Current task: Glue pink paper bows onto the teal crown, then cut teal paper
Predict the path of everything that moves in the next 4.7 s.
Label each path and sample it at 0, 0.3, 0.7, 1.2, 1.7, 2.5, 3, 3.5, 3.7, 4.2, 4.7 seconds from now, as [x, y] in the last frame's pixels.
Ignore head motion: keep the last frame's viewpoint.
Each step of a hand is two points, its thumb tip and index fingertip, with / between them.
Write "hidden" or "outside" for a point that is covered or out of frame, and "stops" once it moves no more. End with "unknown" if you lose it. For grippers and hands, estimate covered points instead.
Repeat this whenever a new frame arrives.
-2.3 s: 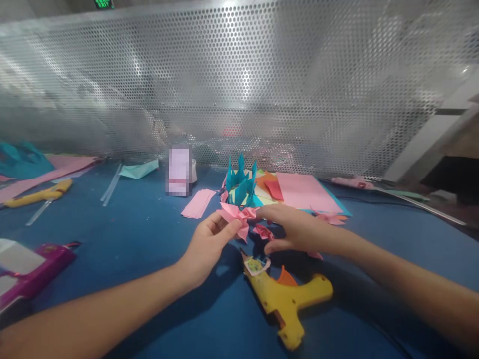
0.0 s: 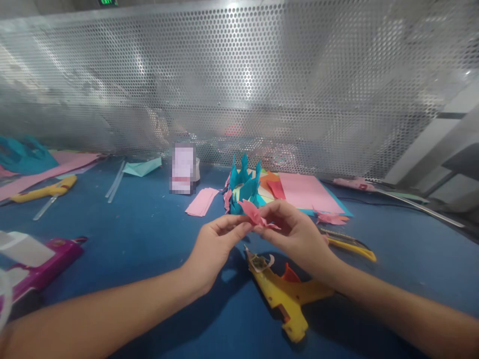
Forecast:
pink paper bow: [256, 215] [255, 226] [254, 227] [225, 208] [233, 214] [241, 223] [262, 289] [268, 299] [268, 300] [241, 226] [238, 227]
yellow hot glue gun: [287, 295] [287, 295] [287, 295] [287, 295] [278, 283] [297, 227] [311, 215] [302, 219] [301, 221] [308, 225] [300, 238]
left hand: [252, 224]/[251, 221] [256, 225]/[254, 225] [257, 226]/[257, 230] [229, 209]/[225, 209] [237, 214]/[234, 213] [244, 225]/[243, 220] [247, 250]/[257, 251] [267, 290]/[273, 305] [268, 292]/[270, 301] [245, 234]/[247, 228] [238, 232]/[240, 227]
right hand: [255, 227]/[262, 222] [252, 237]/[256, 229] [255, 241]/[257, 237] unknown

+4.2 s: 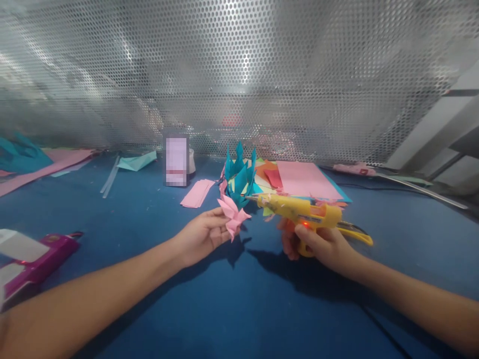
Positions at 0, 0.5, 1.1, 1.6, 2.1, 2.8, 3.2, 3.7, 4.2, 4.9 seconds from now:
yellow hot glue gun: [301, 211] [293, 225] [291, 226] [291, 224] [293, 221] [294, 225] [294, 225] [292, 227] [290, 234] [286, 236]
right hand: [294, 226]/[279, 230] [285, 241]/[281, 246] [282, 241]/[285, 254] [283, 240]/[286, 253] [285, 236]/[288, 249] [286, 242]/[288, 255] [284, 241]/[289, 254] [282, 242]/[288, 255] [282, 251]/[288, 259] [280, 251]/[287, 259]

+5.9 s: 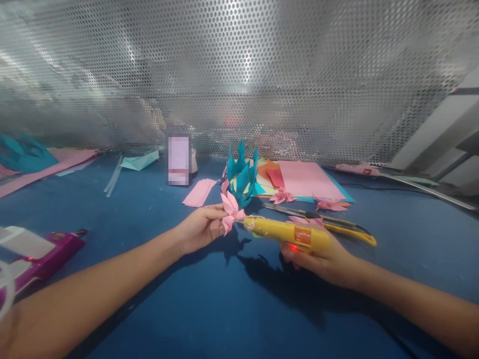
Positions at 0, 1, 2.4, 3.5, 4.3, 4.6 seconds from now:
yellow hot glue gun: [290, 234] [295, 224] [294, 228] [295, 224] [293, 234] [290, 233]
right hand: [281, 250]/[291, 260] [284, 239]/[291, 252] [284, 245]/[293, 257] [285, 240]/[291, 252] [285, 250]/[277, 249] [282, 248]/[280, 251]

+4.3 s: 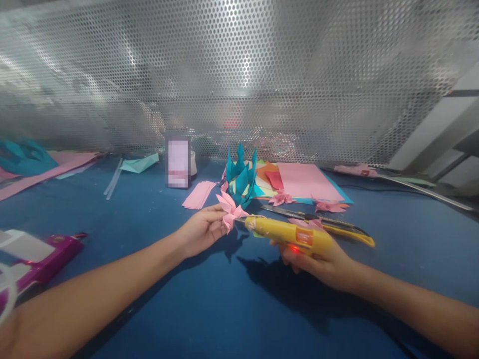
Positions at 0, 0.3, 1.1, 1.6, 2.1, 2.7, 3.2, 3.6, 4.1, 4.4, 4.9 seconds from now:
pink paper bow: [231, 211] [233, 212] [234, 214] [232, 213] [239, 223] [220, 201] [236, 219] [235, 220] [230, 209] [231, 209] [219, 199]
yellow hot glue gun: [292, 235] [289, 234] [286, 235] [292, 226] [296, 225] [298, 223] [297, 227] [295, 228] [293, 237] [289, 238] [281, 250]
left hand: [231, 216]/[229, 211] [235, 218]/[236, 212] [236, 217]/[237, 214] [233, 218]/[232, 212] [241, 226]/[242, 221] [223, 206]/[222, 201] [235, 224]/[240, 218] [233, 224]/[238, 219] [229, 214]/[229, 208] [229, 214]/[229, 210] [218, 204]/[215, 195]
right hand: [284, 252]/[277, 250] [281, 250]/[279, 253] [278, 250]/[286, 259] [285, 242]/[275, 243] [288, 240]/[275, 241] [289, 237]/[276, 236] [287, 243]/[273, 239] [284, 241]/[283, 244] [283, 249]/[287, 252] [280, 250]/[289, 254] [274, 260]/[273, 245]

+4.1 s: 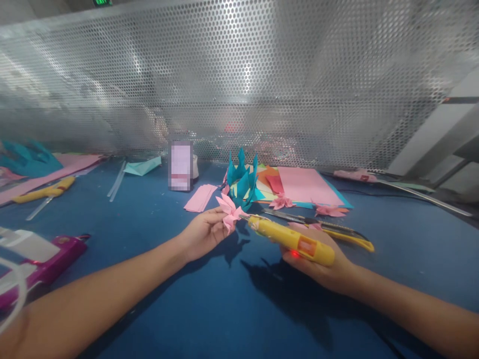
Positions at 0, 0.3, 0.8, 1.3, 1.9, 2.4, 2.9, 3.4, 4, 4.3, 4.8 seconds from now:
pink paper bow: [231, 212] [232, 213] [221, 202] [211, 196] [212, 196] [213, 198] [216, 200] [221, 199] [218, 197] [224, 197] [230, 201]
yellow hot glue gun: [293, 240] [289, 241] [282, 253] [270, 278] stops
teal paper crown: [242, 182] [242, 182] [242, 182] [242, 182] [238, 187] [240, 186] [239, 185] [242, 172] [243, 170] [234, 166] [245, 167]
left hand: [231, 217]/[230, 211] [231, 217]/[231, 213] [220, 207]/[217, 198] [211, 199]/[207, 198] [217, 197]/[214, 195] [215, 199]/[211, 199] [216, 198]/[217, 196] [220, 198]/[216, 200] [220, 200]/[218, 193] [222, 198]/[223, 191] [230, 199]/[233, 196]
right hand: [283, 252]/[288, 255] [280, 252]/[289, 257] [275, 263]/[274, 248] [284, 253]/[268, 238] [239, 216]/[242, 202] [252, 194]/[266, 203] [255, 200]/[253, 189] [264, 183]/[262, 179] [254, 191]/[257, 188] [247, 190]/[242, 195] [246, 186]/[251, 185]

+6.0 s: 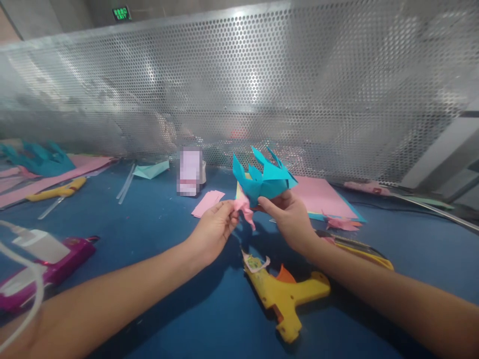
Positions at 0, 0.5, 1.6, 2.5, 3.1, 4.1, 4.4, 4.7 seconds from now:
pink paper bow: [244, 208] [245, 237] [245, 237] [245, 237] [245, 237] [242, 233] [251, 221] [253, 221]
teal paper crown: [263, 178] [276, 171] [248, 176] [236, 173] [235, 173] [230, 170] stops
left hand: [239, 204]/[238, 207] [232, 193]/[232, 199] [253, 190]/[252, 188] [245, 189]/[240, 195] [245, 190]/[238, 196] [238, 184]/[233, 186] stops
right hand: [258, 198]/[264, 198] [270, 182]/[277, 183] unknown

